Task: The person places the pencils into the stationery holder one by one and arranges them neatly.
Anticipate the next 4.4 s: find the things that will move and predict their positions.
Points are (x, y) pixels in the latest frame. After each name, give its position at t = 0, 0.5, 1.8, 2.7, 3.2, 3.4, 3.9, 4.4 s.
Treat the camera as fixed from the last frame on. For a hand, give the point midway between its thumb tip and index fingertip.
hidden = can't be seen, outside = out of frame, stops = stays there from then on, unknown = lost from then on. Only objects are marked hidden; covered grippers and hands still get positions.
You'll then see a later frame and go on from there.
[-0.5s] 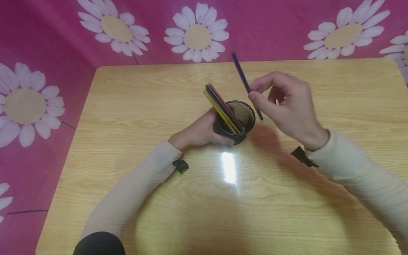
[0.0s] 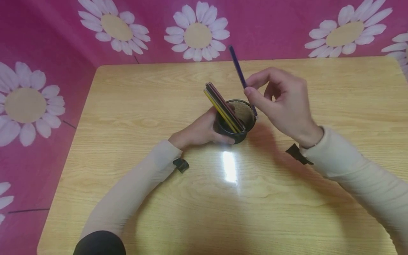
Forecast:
dark purple pencil: (244, 82) (241, 79) (229, 95) (227, 101) (226, 102) (226, 103) (227, 102) (228, 100)
right hand: (248, 89) (245, 86) (234, 97) (231, 103) stops

